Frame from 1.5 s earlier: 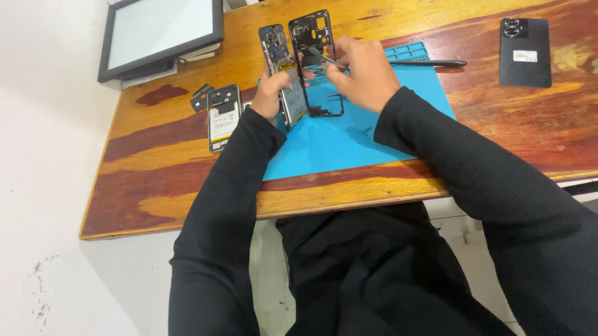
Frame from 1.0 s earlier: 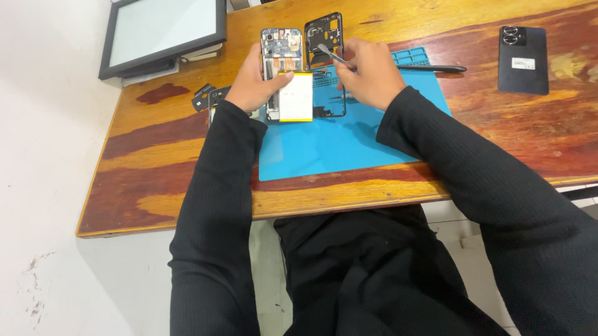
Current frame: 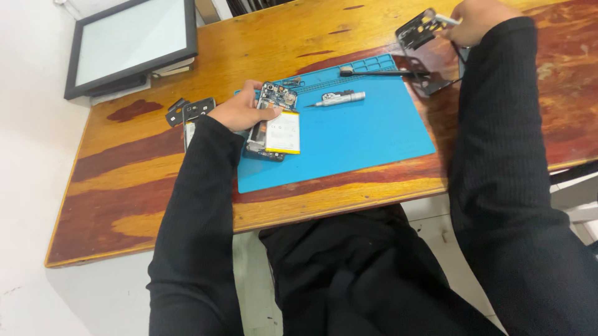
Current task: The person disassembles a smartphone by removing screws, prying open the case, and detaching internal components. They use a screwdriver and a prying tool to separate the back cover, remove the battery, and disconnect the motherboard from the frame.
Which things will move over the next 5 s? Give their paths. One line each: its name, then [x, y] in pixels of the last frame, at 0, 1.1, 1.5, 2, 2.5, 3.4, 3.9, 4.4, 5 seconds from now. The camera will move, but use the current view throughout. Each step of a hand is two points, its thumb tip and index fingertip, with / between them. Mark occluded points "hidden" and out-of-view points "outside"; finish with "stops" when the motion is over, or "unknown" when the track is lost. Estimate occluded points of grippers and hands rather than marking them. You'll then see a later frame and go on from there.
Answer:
opened phone chassis with motherboard: [272, 120] [270, 122] [270, 121] [270, 119] [269, 119] [280, 78] [278, 79] [274, 82] [256, 77]
black hollow phone frame: [432, 53] [427, 76] [424, 75] [423, 72] [422, 78] [426, 74] stops
white phone battery with yellow edges: [282, 133] [283, 132] [285, 129] [284, 128] [284, 127] [288, 107] [288, 106] [304, 111] [332, 142]
metal prying tool: [446, 20] [436, 29] [434, 31] [433, 30] [429, 39] [307, 87] [302, 89] [308, 80] [317, 101]
left hand: [281, 111]/[264, 88] [279, 111]/[263, 91] [278, 109]/[264, 88] [278, 108]/[266, 87] [279, 109]/[265, 88] [278, 82]/[270, 56] [274, 75]/[271, 57] [270, 73]/[270, 59] [248, 50]/[259, 61]
right hand: [442, 31]/[452, 28] [439, 50]/[448, 48] [437, 53]/[447, 46] [436, 50]/[446, 49] [435, 61]/[446, 58] [303, 99]/[317, 93] [295, 106]/[310, 102] [308, 103]/[314, 105] [319, 116]/[329, 109]

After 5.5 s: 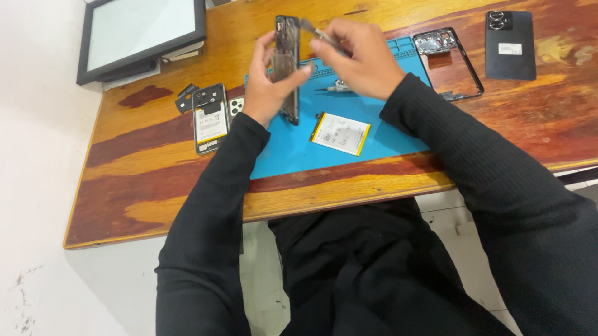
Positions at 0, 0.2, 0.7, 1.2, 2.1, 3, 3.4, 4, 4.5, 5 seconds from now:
opened phone chassis with motherboard: [288, 69] [295, 70] [297, 111] [296, 121] [316, 128] [314, 115] [297, 114] stops
metal prying tool: [326, 38] [333, 26] [324, 66] [318, 49] [312, 28] [318, 62] [340, 87] [333, 99] stops
left hand: [307, 71]/[282, 35] [322, 81]/[285, 33] [303, 139]/[309, 86] [303, 149]/[313, 100] [314, 156]/[340, 109] [325, 141]/[325, 92] [310, 141]/[308, 94] [315, 140]/[314, 94] stops
right hand: [317, 46]/[327, 52] [325, 28]/[334, 39] [325, 65]/[344, 72] [318, 61]/[325, 56] [326, 39]/[324, 32] [322, 59]/[328, 66] [348, 81]/[358, 88] [341, 100]/[349, 99] stops

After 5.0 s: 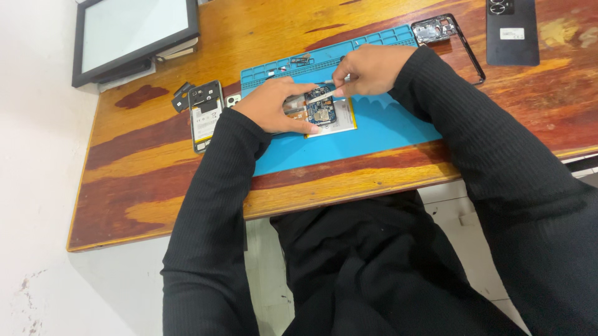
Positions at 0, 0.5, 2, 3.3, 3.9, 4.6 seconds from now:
opened phone chassis with motherboard: [299, 108] [298, 109] [299, 108] [298, 106] [290, 90] [252, 55]
metal prying tool: [330, 93] [330, 93] [330, 97] [323, 80] [317, 63] [304, 21]
silver-backed phone display panel: hidden hidden hidden hidden [301, 117] [294, 107]
left hand: [314, 135]/[313, 87] [314, 136]/[313, 88] [314, 136]/[313, 87] [315, 127]/[303, 84] [308, 111]/[293, 71] [224, 26]/[263, 19]
right hand: [337, 95]/[344, 93] [336, 93]/[344, 93] [338, 100]/[343, 98] [331, 82]/[344, 83] [326, 67]/[336, 67] [320, 27]/[323, 26]

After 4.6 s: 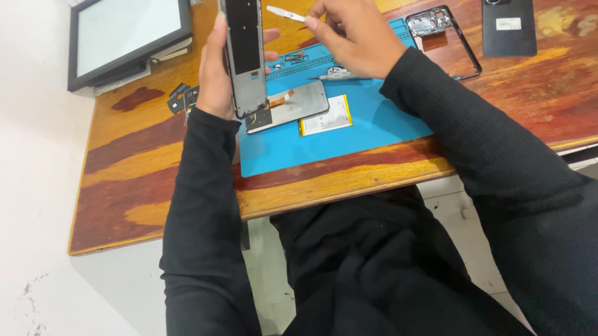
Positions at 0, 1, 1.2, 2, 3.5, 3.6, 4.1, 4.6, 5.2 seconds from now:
opened phone chassis with motherboard: [246, 54] [274, 54] [275, 54] [249, 52] [283, 79] [282, 77] stops
metal prying tool: [297, 18] [323, 2] [324, 4] [282, 29] [286, 37] [294, 24] [301, 31] [302, 31] [293, 38]
left hand: [216, 25]/[256, 17] [291, 62]/[279, 11] [291, 61]/[288, 17] [210, 24]/[262, 20] [262, 46]/[301, 56] [258, 43]/[300, 50] [256, 40]/[300, 46] [257, 41]/[301, 47] [256, 43]/[298, 51]
right hand: [314, 24]/[317, 23] [328, 9]/[341, 18] [327, 10]/[344, 23] [298, 36]/[298, 31] [298, 45]/[306, 45] [305, 33]/[312, 34] [308, 33]/[317, 37] [307, 33]/[316, 35] [301, 44]/[310, 45]

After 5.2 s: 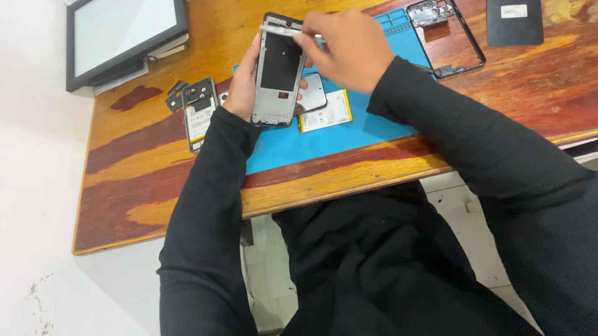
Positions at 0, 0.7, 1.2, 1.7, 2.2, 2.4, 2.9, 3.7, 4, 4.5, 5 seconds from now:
metal prying tool: [291, 33] [298, 25] [290, 35] [282, 56] [276, 79] [275, 89] [272, 103] [273, 120] [278, 116] [274, 118] [289, 113]
left hand: [254, 38]/[297, 45] [255, 36]/[300, 41] [253, 38]/[296, 46] [249, 37]/[291, 45] [242, 38]/[284, 36] [240, 36]/[284, 35] [238, 36]/[283, 36] [241, 36]/[288, 38] stops
right hand: [299, 38]/[308, 39] [305, 30]/[315, 31] [299, 44]/[306, 47] [290, 62]/[297, 66] [283, 87]/[290, 86] [282, 96]/[290, 95] [281, 109]/[286, 105] [284, 124]/[288, 120] [293, 116]/[293, 111] [290, 119]/[292, 113] [304, 113]/[303, 108]

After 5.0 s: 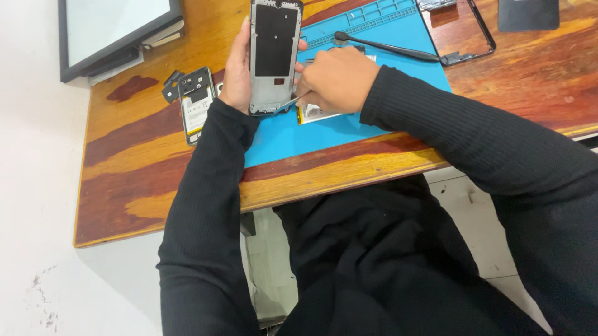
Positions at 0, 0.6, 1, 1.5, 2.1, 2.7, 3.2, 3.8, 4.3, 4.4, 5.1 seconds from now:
metal prying tool: [289, 104] [272, 109] [269, 108] [278, 73] [290, 5] [298, 3] [301, 2] [305, 2] [309, 2] [310, 3] [299, 26]
left hand: [241, 24]/[291, 25] [237, 24]/[286, 24] [240, 24]/[288, 24] [245, 23]/[291, 25] [251, 25]/[296, 25] [248, 23]/[294, 22] [248, 21]/[294, 22] [243, 19]/[293, 23] [245, 20]/[291, 22] [247, 20]/[292, 21] [257, 25]/[290, 33]
right hand: [304, 103]/[303, 99] [284, 113]/[291, 110] [281, 109]/[288, 105] [288, 76]/[296, 71] [305, 15]/[319, 22] [313, 9]/[320, 10] outside [317, 6]/[332, 19] [321, 7]/[331, 11] [322, 6]/[324, 1] [321, 30]/[307, 20]

